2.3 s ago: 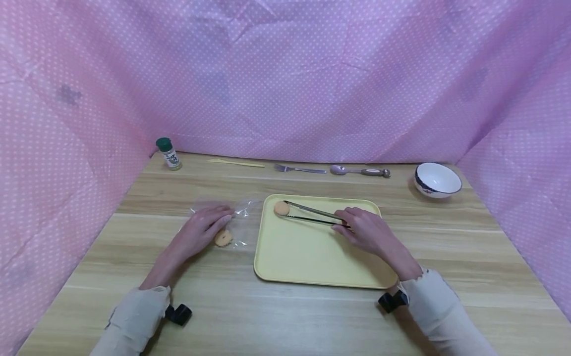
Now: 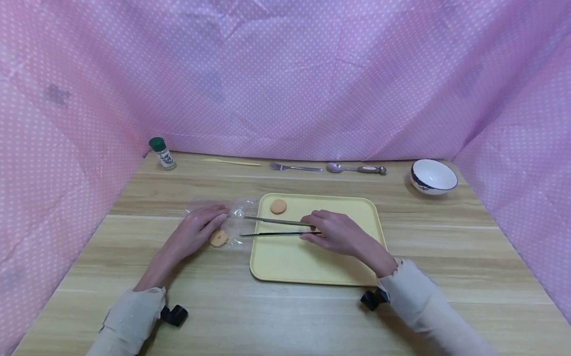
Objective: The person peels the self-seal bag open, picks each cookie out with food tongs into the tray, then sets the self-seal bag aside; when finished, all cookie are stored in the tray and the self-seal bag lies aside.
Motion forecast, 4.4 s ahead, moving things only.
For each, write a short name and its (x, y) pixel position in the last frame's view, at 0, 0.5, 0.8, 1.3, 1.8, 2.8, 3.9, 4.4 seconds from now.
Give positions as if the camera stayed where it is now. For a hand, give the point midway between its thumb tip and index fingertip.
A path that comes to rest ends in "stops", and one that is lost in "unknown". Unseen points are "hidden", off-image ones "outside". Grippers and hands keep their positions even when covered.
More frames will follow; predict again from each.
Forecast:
metal food tongs: (283, 227) (267, 231) (259, 233) (255, 233) (257, 233) (311, 222) (334, 218) (334, 218)
round cookie with center hole: (219, 238) (219, 238) (219, 238) (219, 238) (221, 237) (273, 216) (298, 209) (298, 209)
right hand: (300, 232) (285, 235) (278, 236) (273, 237) (278, 236) (330, 231) (352, 228) (351, 228)

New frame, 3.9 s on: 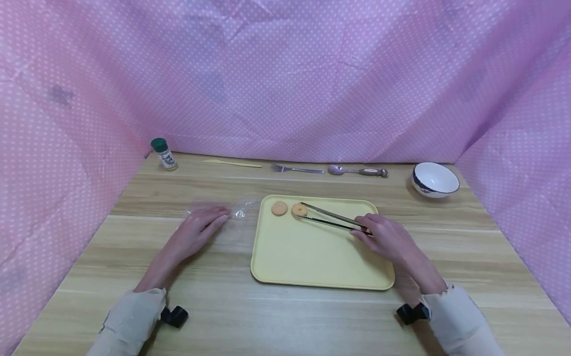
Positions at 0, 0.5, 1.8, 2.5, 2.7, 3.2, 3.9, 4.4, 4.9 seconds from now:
metal food tongs: (335, 220) (336, 220) (321, 221) (298, 225) (291, 226) (279, 226) (259, 228) (253, 228) (251, 227)
right hand: (353, 230) (353, 230) (341, 230) (314, 233) (310, 233) (295, 232) (275, 234) (270, 235) (269, 234)

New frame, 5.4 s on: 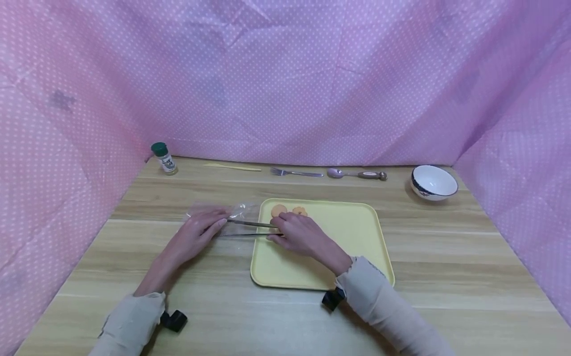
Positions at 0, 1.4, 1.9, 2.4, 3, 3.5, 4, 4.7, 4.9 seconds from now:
metal food tongs: (252, 229) (251, 229) (256, 231) (263, 232) (273, 231) (289, 232) (309, 230) (346, 226) (354, 227)
chocolate chip cookie: hidden hidden (222, 231) (225, 230) (232, 229) (249, 227) (268, 221) (304, 212) (314, 211)
right hand: (268, 237) (269, 235) (275, 237) (281, 239) (294, 239) (309, 240) (330, 241) (365, 240) (373, 242)

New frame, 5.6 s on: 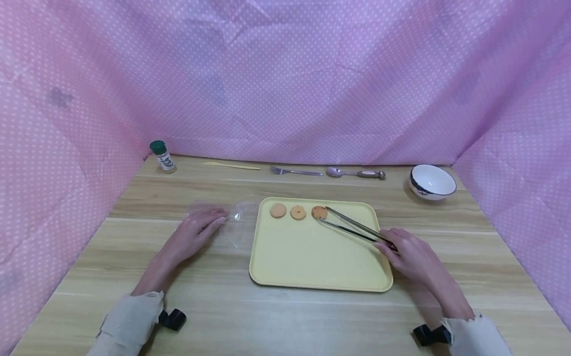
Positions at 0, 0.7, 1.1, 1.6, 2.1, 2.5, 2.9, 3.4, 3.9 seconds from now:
metal food tongs: (358, 227) (359, 230) (361, 230) (358, 228) (342, 228) (326, 228) (311, 227) (296, 227) (284, 227)
right hand: (378, 242) (379, 246) (379, 245) (377, 244) (361, 241) (347, 241) (332, 238) (317, 235) (303, 235)

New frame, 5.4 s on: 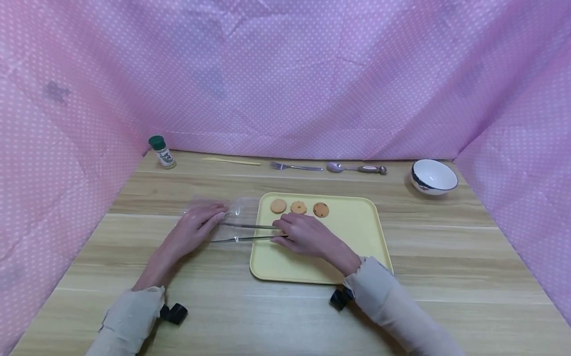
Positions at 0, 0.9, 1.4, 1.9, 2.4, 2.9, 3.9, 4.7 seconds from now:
metal food tongs: (251, 232) (240, 232) (238, 232) (238, 232) (238, 232) (239, 233) (244, 233) (256, 232)
right hand: (271, 237) (259, 237) (259, 237) (259, 237) (259, 237) (260, 239) (265, 237) (276, 238)

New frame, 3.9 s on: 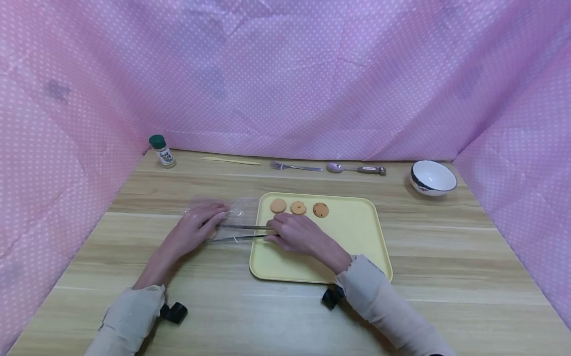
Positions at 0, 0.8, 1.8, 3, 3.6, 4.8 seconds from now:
metal food tongs: (244, 232) (256, 232) (281, 229) (321, 227) (348, 228) (380, 228)
swirled butter cookie: hidden (218, 232) (240, 225) (280, 217) (306, 213) (341, 209)
right hand: (265, 237) (276, 237) (301, 237) (339, 240) (364, 242) (397, 245)

